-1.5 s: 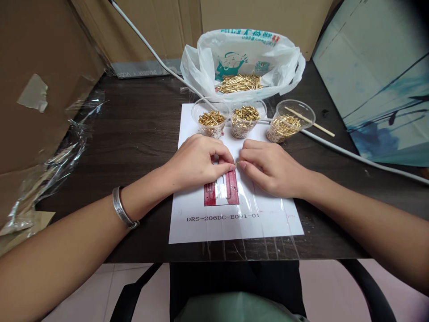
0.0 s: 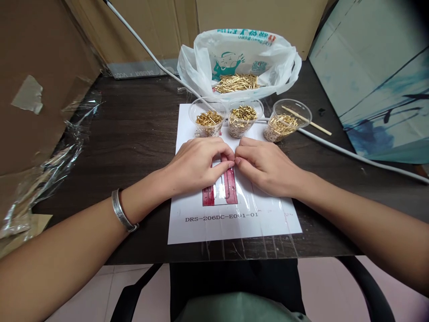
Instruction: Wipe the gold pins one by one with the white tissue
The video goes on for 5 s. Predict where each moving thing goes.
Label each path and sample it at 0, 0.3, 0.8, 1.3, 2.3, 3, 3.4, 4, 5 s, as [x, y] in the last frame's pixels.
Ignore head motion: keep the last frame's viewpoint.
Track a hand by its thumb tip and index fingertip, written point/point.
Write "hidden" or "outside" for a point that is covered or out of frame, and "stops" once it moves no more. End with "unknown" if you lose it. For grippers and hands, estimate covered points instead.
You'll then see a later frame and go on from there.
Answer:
right hand: [237, 161]/[242, 171] [242, 155]/[247, 166] [241, 157]/[246, 166] [240, 157]/[244, 163] [240, 160]/[246, 163] [236, 161]/[242, 166] stops

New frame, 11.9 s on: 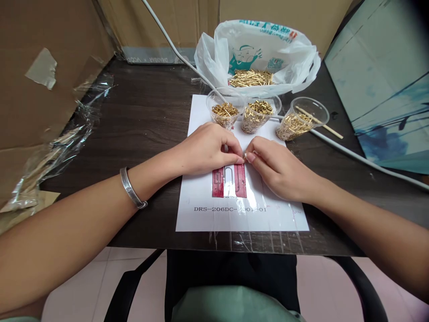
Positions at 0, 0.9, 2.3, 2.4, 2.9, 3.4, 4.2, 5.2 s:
white tissue: [244, 156] [246, 154] [260, 150] stops
right hand: [247, 155]/[251, 164] [247, 154]/[252, 163] [248, 156]/[249, 156] stops

